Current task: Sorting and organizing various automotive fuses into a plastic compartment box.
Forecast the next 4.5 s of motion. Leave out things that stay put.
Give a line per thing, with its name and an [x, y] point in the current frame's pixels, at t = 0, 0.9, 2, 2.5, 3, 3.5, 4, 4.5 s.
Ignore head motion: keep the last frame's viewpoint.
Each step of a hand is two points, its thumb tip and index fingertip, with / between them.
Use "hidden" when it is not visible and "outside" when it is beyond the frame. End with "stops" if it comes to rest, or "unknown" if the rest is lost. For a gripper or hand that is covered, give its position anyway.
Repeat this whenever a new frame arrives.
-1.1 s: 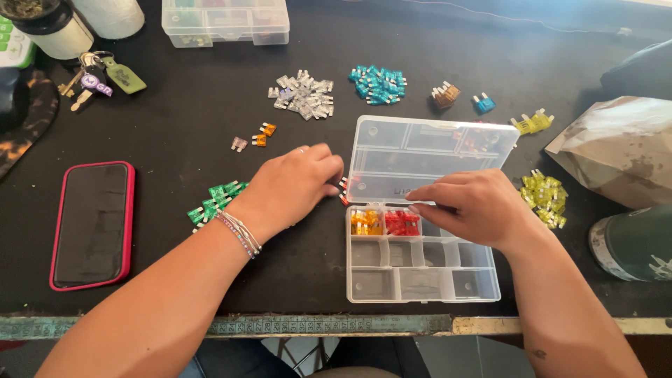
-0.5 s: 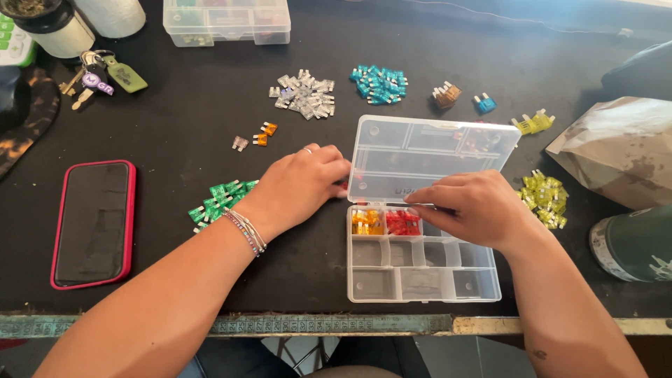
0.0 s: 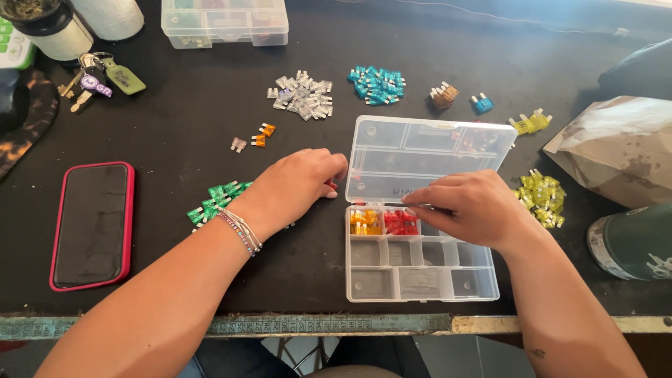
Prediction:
red blade fuse: [355, 174] [355, 174] [355, 174] [345, 162] [333, 149] [376, 191] [394, 211] hidden
left hand: [334, 195]/[332, 182] [363, 196]/[388, 200] [334, 161]/[338, 131] [356, 186]/[354, 181] [337, 152]/[337, 149] [366, 192]/[372, 189] [382, 204]/[384, 207] [375, 196]/[374, 178]
right hand: [414, 207]/[412, 203] [407, 210]/[403, 208] [410, 219]/[405, 218] [418, 206]/[410, 204] [416, 198]/[412, 199] [409, 208]/[405, 203] [401, 213]/[397, 206] [408, 209]/[406, 206]

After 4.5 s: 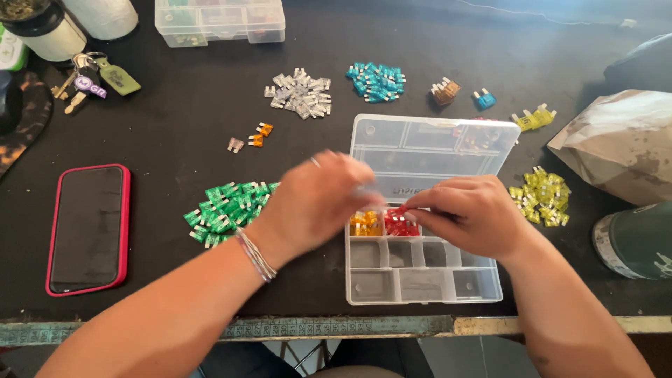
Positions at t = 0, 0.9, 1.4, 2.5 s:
left hand: [374, 197]/[372, 178] [353, 208]/[351, 191] [362, 177]/[373, 170] [376, 210]/[405, 211]
right hand: [408, 209]/[406, 206] [414, 213]/[410, 209] [401, 215]/[405, 213] [404, 222]/[405, 220]

